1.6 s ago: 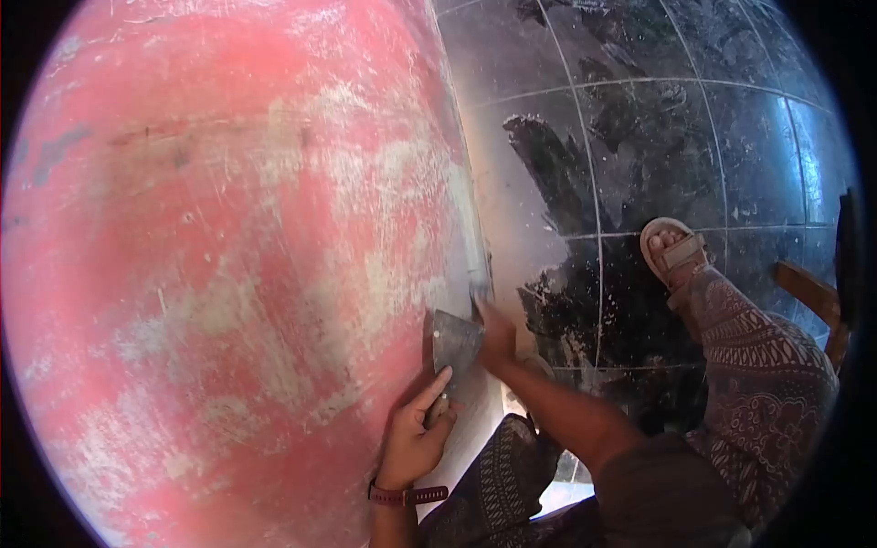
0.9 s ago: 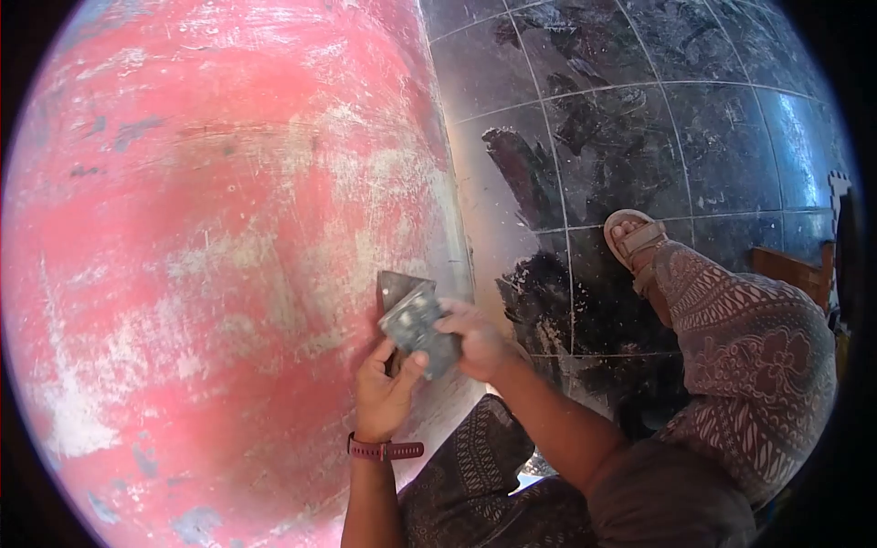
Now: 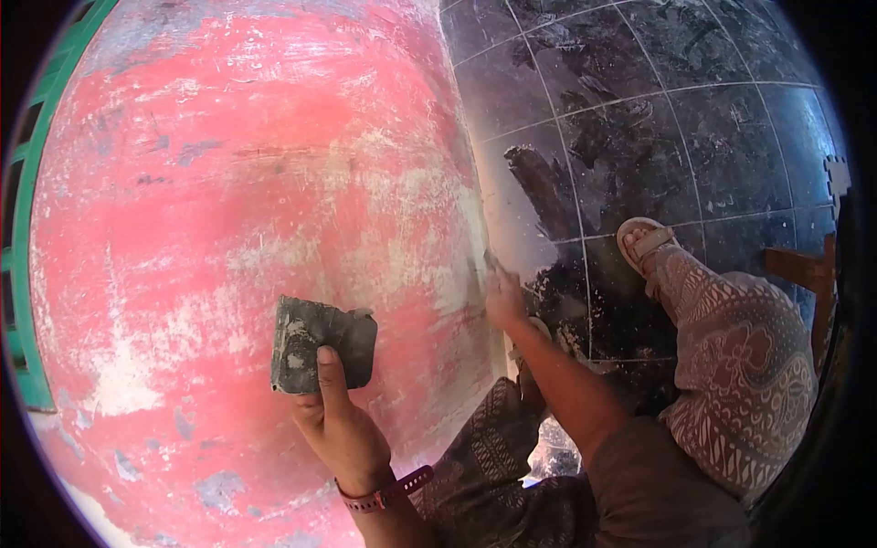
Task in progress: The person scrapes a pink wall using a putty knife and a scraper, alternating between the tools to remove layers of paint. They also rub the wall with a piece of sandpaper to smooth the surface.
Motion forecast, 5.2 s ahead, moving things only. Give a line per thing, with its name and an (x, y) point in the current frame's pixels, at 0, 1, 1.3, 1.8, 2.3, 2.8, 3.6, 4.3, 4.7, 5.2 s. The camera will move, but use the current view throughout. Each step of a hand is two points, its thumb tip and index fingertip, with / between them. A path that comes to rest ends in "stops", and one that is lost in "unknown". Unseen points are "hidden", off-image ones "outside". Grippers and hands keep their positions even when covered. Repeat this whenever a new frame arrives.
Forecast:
wooden-handled putty knife: (492, 264) (474, 277) (482, 269) (473, 292) (487, 283) (494, 229) (493, 221) (483, 209) (481, 206) (457, 189)
folded gray sandpaper: (322, 347) (370, 303) (378, 304) (387, 297) (392, 292) (385, 306) (383, 310) (391, 306) (393, 307) (379, 285)
left hand: (324, 353)/(331, 332) (378, 308)/(385, 306) (386, 309)/(391, 308) (394, 301)/(395, 296) (399, 297)/(404, 302) (392, 312)/(396, 312) (391, 311)/(395, 306) (398, 308)/(400, 302) (399, 308)/(401, 303) (378, 295)/(393, 285)
right hand: (488, 275)/(493, 261) (474, 276)/(480, 269) (477, 272)/(484, 275) (472, 287)/(480, 299) (488, 289)/(493, 281) (487, 233)/(505, 241) (479, 223)/(501, 234) (471, 211)/(497, 218) (473, 208)/(494, 214) (461, 196)/(443, 197)

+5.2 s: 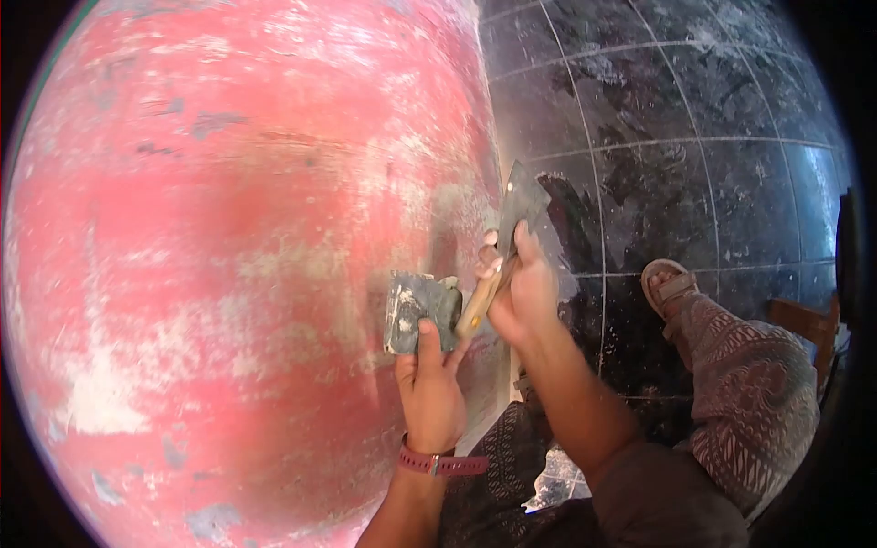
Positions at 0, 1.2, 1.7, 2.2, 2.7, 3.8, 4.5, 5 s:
wooden-handled putty knife: (517, 216) (544, 302) (489, 273) (458, 284) (395, 261) (426, 275) (436, 271) (427, 263)
folded gray sandpaper: (422, 314) (360, 352) (438, 355) (458, 343) (525, 269) (497, 221) (501, 242) (465, 227)
left hand: (422, 326)/(437, 315) (364, 373)/(394, 398) (422, 359)/(443, 347) (467, 364)/(466, 352) (437, 367)/(418, 329) (440, 381)/(442, 336) (445, 382)/(447, 334) (447, 376)/(449, 326)
right hand: (519, 225)/(500, 223) (552, 311)/(553, 304) (481, 303)/(485, 314) (474, 334)/(469, 289) (531, 269)/(533, 267) (501, 230)/(500, 221) (501, 259)/(498, 250) (477, 242)/(473, 230)

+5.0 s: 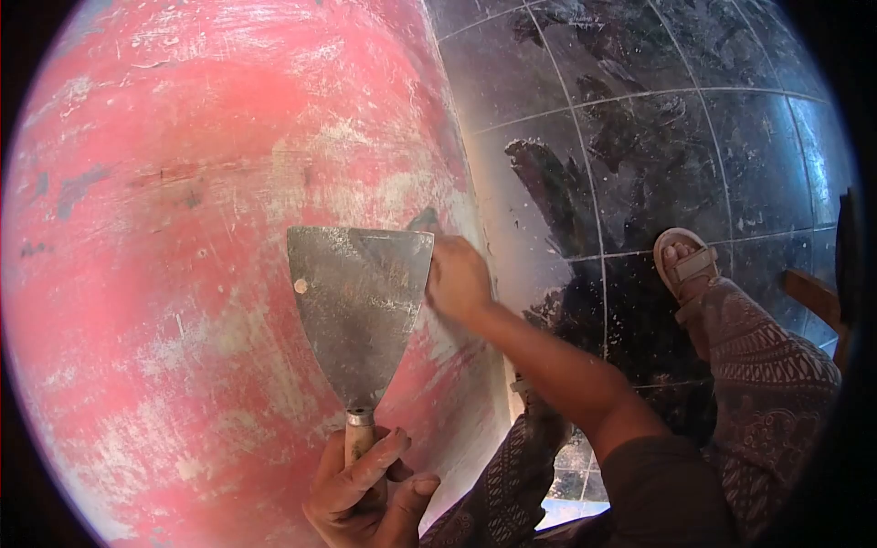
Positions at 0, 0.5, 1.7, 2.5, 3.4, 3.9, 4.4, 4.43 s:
wooden-handled putty knife: (359, 326) (379, 326) (372, 311) (399, 309) (401, 304) (402, 299) (342, 343) (322, 354)
folded gray sandpaper: (425, 225) (464, 242) (447, 306) (453, 330) (488, 337) (489, 332) hidden hidden
left hand: (411, 476)/(400, 426) (407, 456)/(402, 408) (440, 446)/(399, 400) (449, 428)/(418, 383) (452, 423)/(423, 380) (452, 421)/(425, 381) (408, 464)/(372, 424) (400, 475)/(360, 437)
right hand: (443, 241)/(436, 226) (466, 271)/(457, 248) (469, 327)/(457, 301) (467, 360)/(459, 336) (492, 353)/(489, 329) (486, 350)/(484, 327) (405, 413)/(396, 383) (405, 411)/(397, 382)

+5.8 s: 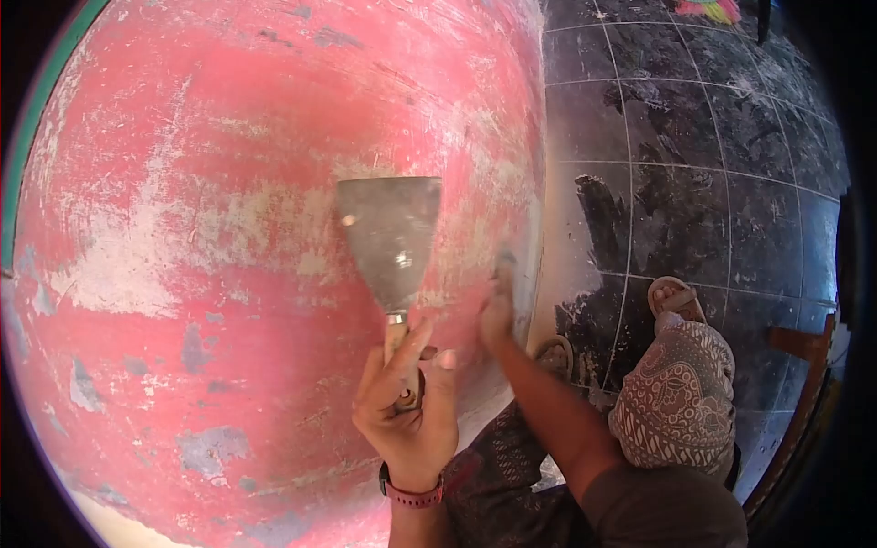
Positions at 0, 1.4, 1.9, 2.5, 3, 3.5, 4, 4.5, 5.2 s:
wooden-handled putty knife: (392, 258) (289, 483) (279, 529) outside outside outside (482, 542) (457, 540) outside
folded gray sandpaper: (504, 267) (154, 218) (149, 398) (148, 416) (175, 448) (201, 474) (261, 418) (310, 428) (346, 386)
left hand: (445, 356)/(419, 323) (389, 534)/(357, 540) outside outside unknown
right hand: (485, 285)/(491, 261) (164, 294)/(155, 217) (203, 446)/(139, 411) (178, 436)/(118, 398) unknown

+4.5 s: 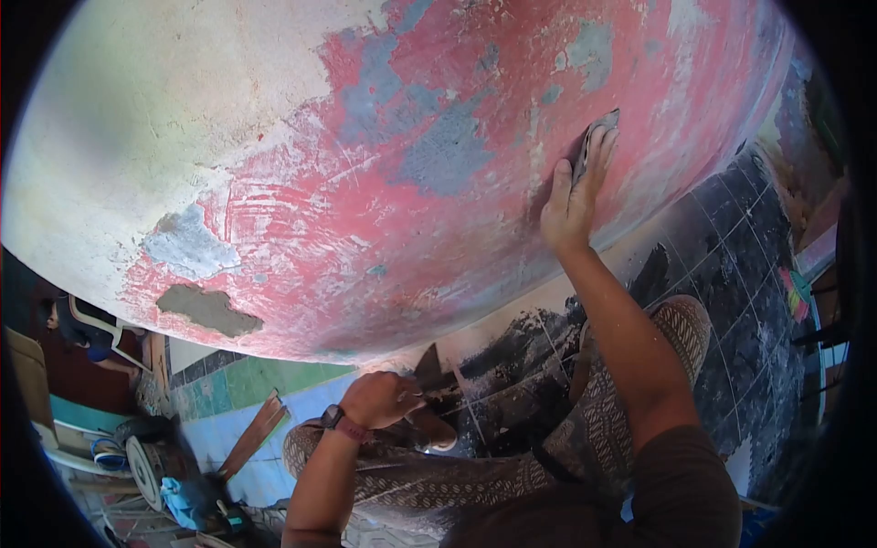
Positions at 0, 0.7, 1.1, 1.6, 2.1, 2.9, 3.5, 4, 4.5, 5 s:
wooden-handled putty knife: (428, 370) (347, 382) (359, 384) (389, 363) (414, 367) (418, 358) (423, 362) (420, 365) (424, 365) (412, 373)
folded gray sandpaper: (593, 141) (611, 156) (612, 181) (479, 312) (468, 322) (455, 329) (477, 317) (489, 312) (453, 328) (539, 310)
left hand: (420, 402)/(417, 393) (338, 402)/(332, 403) (350, 403)/(341, 402) (380, 388)/(371, 387) (405, 385)/(386, 386) (410, 376)/(390, 378) (414, 378)/(396, 381) (413, 381)/(391, 383) (411, 379)/(395, 384) (403, 395)/(385, 396)
right hand: (566, 161)/(599, 129) (584, 159)/(622, 147) (594, 183)/(621, 171) (473, 315)/(477, 314) (471, 320)/(474, 319) (459, 322)/(462, 322) (476, 314)/(483, 317) (482, 310)/(482, 309) (458, 326)/(451, 325) (531, 317)/(531, 309)

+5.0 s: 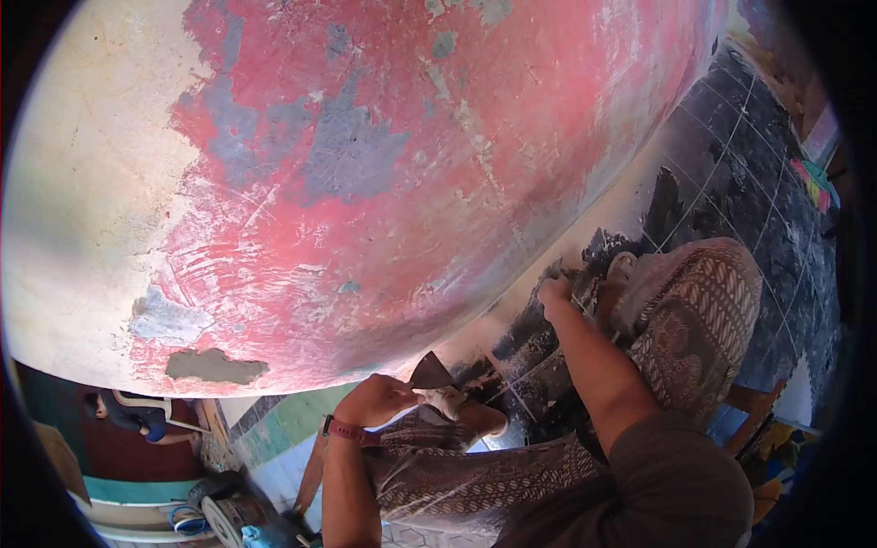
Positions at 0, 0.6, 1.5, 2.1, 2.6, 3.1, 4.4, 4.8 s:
wooden-handled putty knife: (428, 375) (425, 374) (439, 361) (432, 361) (445, 365) (474, 318) (474, 230) outside
folded gray sandpaper: (555, 273) (502, 290) (501, 292) (506, 286) (557, 233) (440, 280) (451, 338) (440, 344)
left hand: (422, 399)/(407, 404) (415, 394)/(403, 400) (430, 378)/(413, 386) (431, 380)/(413, 386) (441, 379)/(430, 384) (458, 367)/(457, 352) (428, 380)/(437, 362) (424, 379)/(428, 365)
right hand: (548, 281)/(547, 273) (491, 291)/(490, 293) (492, 292)/(494, 293) (500, 285)/(511, 283) (554, 237)/(563, 234) (465, 281)/(448, 256) (441, 265)/(433, 241) outside

